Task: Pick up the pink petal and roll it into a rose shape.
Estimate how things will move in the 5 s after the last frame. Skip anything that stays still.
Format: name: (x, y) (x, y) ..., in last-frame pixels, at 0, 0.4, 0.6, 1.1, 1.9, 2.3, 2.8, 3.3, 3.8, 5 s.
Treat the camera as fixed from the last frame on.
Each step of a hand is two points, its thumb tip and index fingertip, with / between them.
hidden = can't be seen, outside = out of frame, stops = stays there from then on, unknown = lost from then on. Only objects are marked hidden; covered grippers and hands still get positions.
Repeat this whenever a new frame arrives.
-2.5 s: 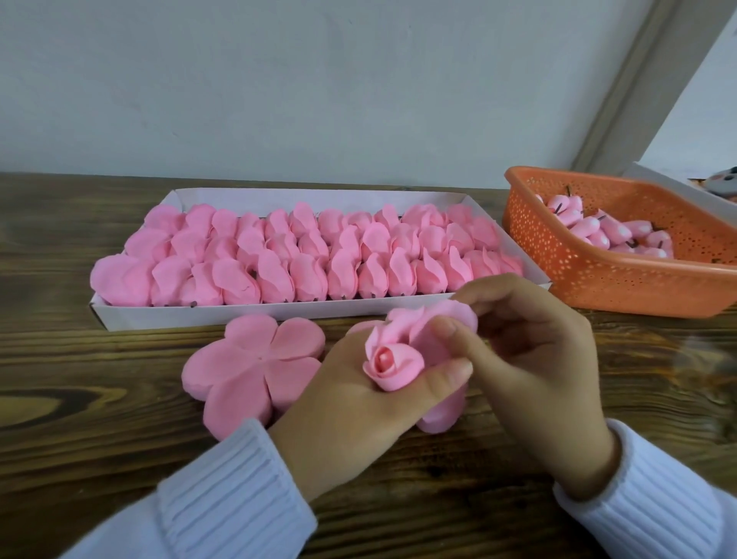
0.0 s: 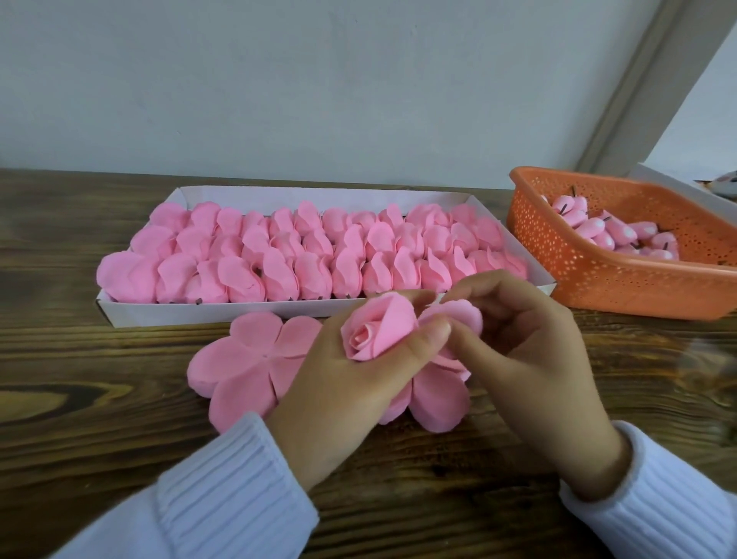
pink rose: (380, 330) (401, 343) (397, 343) (401, 344) (381, 329) (388, 336) (357, 323) (374, 326) (379, 334) (269, 293)
left hand: (451, 325)/(462, 298) (474, 380)/(489, 362) (445, 381)/(461, 377) unknown
right hand: (431, 324)/(436, 310) (445, 315)/(452, 307) (437, 326)/(420, 319) (400, 372)/(372, 314) (412, 364)/(379, 338) (413, 340)/(384, 371) (404, 349)/(408, 389) (396, 364)/(374, 353) (406, 340)/(366, 385) (371, 339)/(360, 341)

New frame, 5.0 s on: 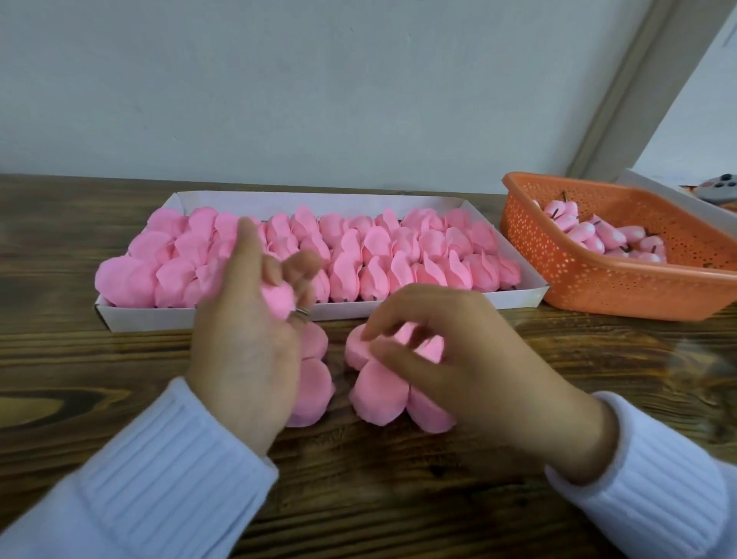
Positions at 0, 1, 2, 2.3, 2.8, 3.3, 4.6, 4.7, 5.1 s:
pink rose: (269, 297) (255, 302) (261, 303) (261, 304) (262, 304) (265, 304) (324, 318) (338, 331) (345, 341)
pink five-lobed petal sheet: (306, 371) (306, 371) (299, 374) (301, 375) (301, 376) (301, 376) (415, 312) stops
left hand: (240, 217)/(263, 283) (233, 241)/(253, 282) (241, 241)/(258, 282) (242, 242)/(259, 282) (242, 241)/(261, 282) (247, 241)/(263, 282) (328, 249)/(342, 309) (352, 264)/(371, 319) (368, 280)/(386, 332)
right hand: (370, 341)/(359, 344) (324, 385)/(331, 406) (344, 385)/(326, 402) (344, 388)/(335, 403) (340, 388)/(333, 399) (348, 390)/(335, 401) (423, 248)/(426, 234) (423, 253)/(417, 231) (420, 246)/(423, 218)

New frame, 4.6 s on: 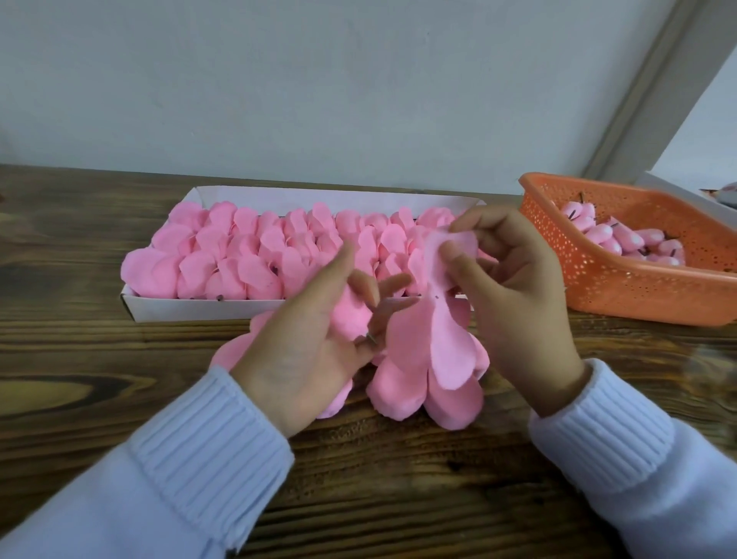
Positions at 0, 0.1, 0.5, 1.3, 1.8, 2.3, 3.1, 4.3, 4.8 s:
pink rose: (348, 311) (361, 325) (369, 335) (366, 323) (346, 298) (355, 303) (350, 304) (384, 295) (366, 315)
pink five-lobed petal sheet: (435, 309) (437, 312) (434, 309) (415, 323) (404, 318) (394, 318) (387, 317) (396, 367) (390, 387)
left hand: (353, 244)/(366, 303) (376, 259)/(395, 314) (392, 275)/(409, 327) (417, 297)/(414, 321) (302, 230)/(391, 238) (332, 255)/(381, 220) (365, 269)/(368, 201) (433, 328)/(392, 216) (441, 333)/(449, 305)
right hand: (444, 246)/(449, 231) (444, 250)/(440, 228) (442, 244)/(448, 215) (406, 323)/(409, 316) (397, 314)/(400, 324) (388, 311)/(393, 334) (384, 310)/(371, 311) (393, 315)/(370, 270) (380, 346)/(355, 313)

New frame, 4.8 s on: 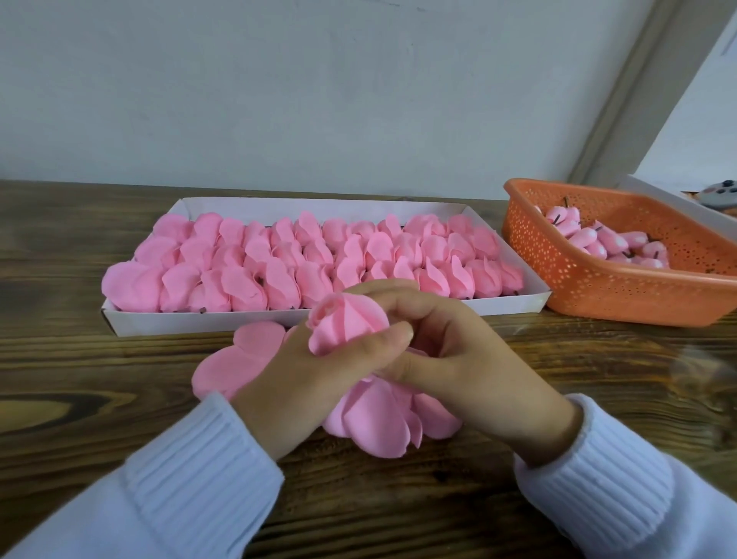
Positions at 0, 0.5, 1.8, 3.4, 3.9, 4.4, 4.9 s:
pink rose: (347, 325) (331, 313) (347, 321) (345, 323) (321, 307) (327, 307) (344, 312)
pink five-lobed petal sheet: (372, 398) (374, 374) (383, 361) (392, 378) (382, 351) (387, 344) (399, 331)
left hand: (420, 342)/(431, 313) (385, 293)/(410, 280) (386, 314)/(400, 318) unknown
right hand: (362, 356)/(337, 323) (361, 350)/(355, 299) (397, 300)/(394, 300) (365, 336)/(339, 322) (400, 279)/(375, 303) (393, 316)/(384, 295) (405, 290)/(416, 279)

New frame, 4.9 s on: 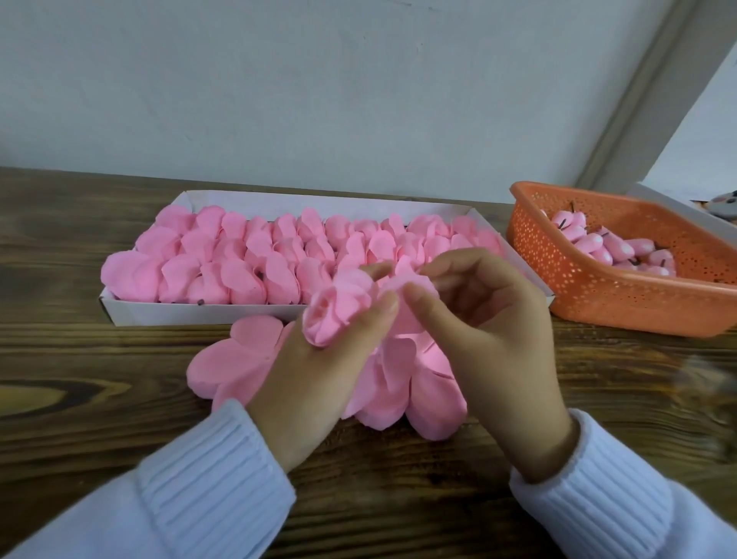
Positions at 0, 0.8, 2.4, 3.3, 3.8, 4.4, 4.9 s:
pink rose: (341, 308) (320, 301) (328, 297) (342, 314) (339, 307) (333, 296) (352, 312)
pink five-lobed petal sheet: (396, 328) (377, 328) (395, 298) hidden hidden (395, 341) hidden
left hand: (400, 290)/(402, 283) (365, 287)/(379, 285) (388, 274)/(390, 247) (414, 287)/(413, 326) (394, 284)/(401, 318) (386, 300)/(380, 279) (437, 310)/(427, 305)
right hand: (404, 287)/(416, 276) (402, 329)/(396, 275) (400, 297)/(418, 259) (420, 284)/(431, 262) (363, 332)/(350, 296) (385, 306)/(364, 305) (405, 299)/(431, 259)

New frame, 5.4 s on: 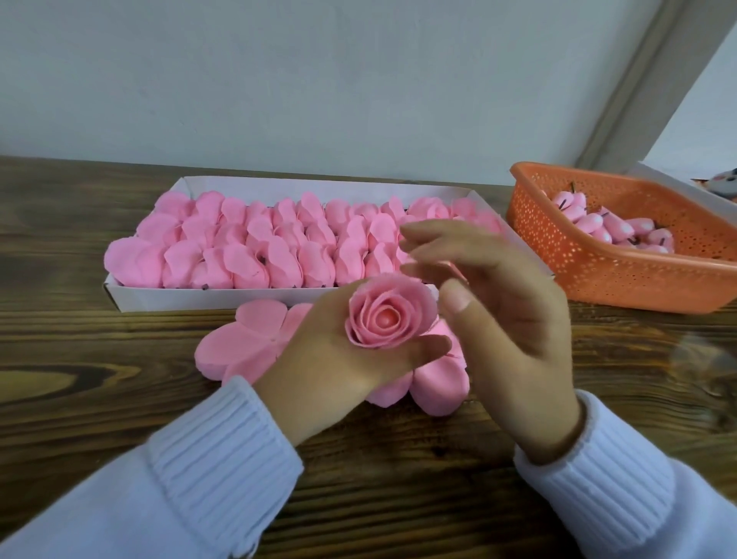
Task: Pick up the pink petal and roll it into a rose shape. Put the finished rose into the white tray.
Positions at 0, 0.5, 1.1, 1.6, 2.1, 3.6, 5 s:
pink rose: (389, 311) (370, 306) (353, 281) (345, 294) (333, 288) (410, 273) (200, 188)
left hand: (454, 347)/(434, 316) (431, 314)/(417, 304) (421, 297)/(423, 280) (415, 278)/(424, 285) (421, 283)/(401, 306) (431, 283)/(439, 245) (200, 184)/(200, 180)
right hand: (440, 272)/(407, 249) (398, 290)/(363, 248) (370, 302)/(339, 304) (372, 301)/(338, 334) (364, 322)/(324, 300) (393, 271)/(377, 317) (404, 264)/(361, 289)

